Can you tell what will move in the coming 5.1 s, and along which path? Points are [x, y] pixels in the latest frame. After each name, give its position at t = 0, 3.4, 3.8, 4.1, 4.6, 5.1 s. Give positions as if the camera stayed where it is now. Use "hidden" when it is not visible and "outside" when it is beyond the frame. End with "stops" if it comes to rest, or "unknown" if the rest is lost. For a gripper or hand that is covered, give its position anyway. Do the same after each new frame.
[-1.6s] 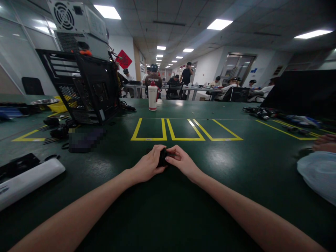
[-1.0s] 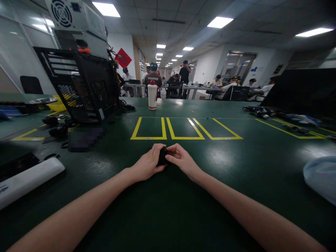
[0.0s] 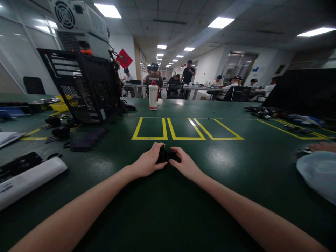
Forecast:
black computer mouse: [162, 155] hidden [80, 195] [150, 152] [161, 144] [164, 152]

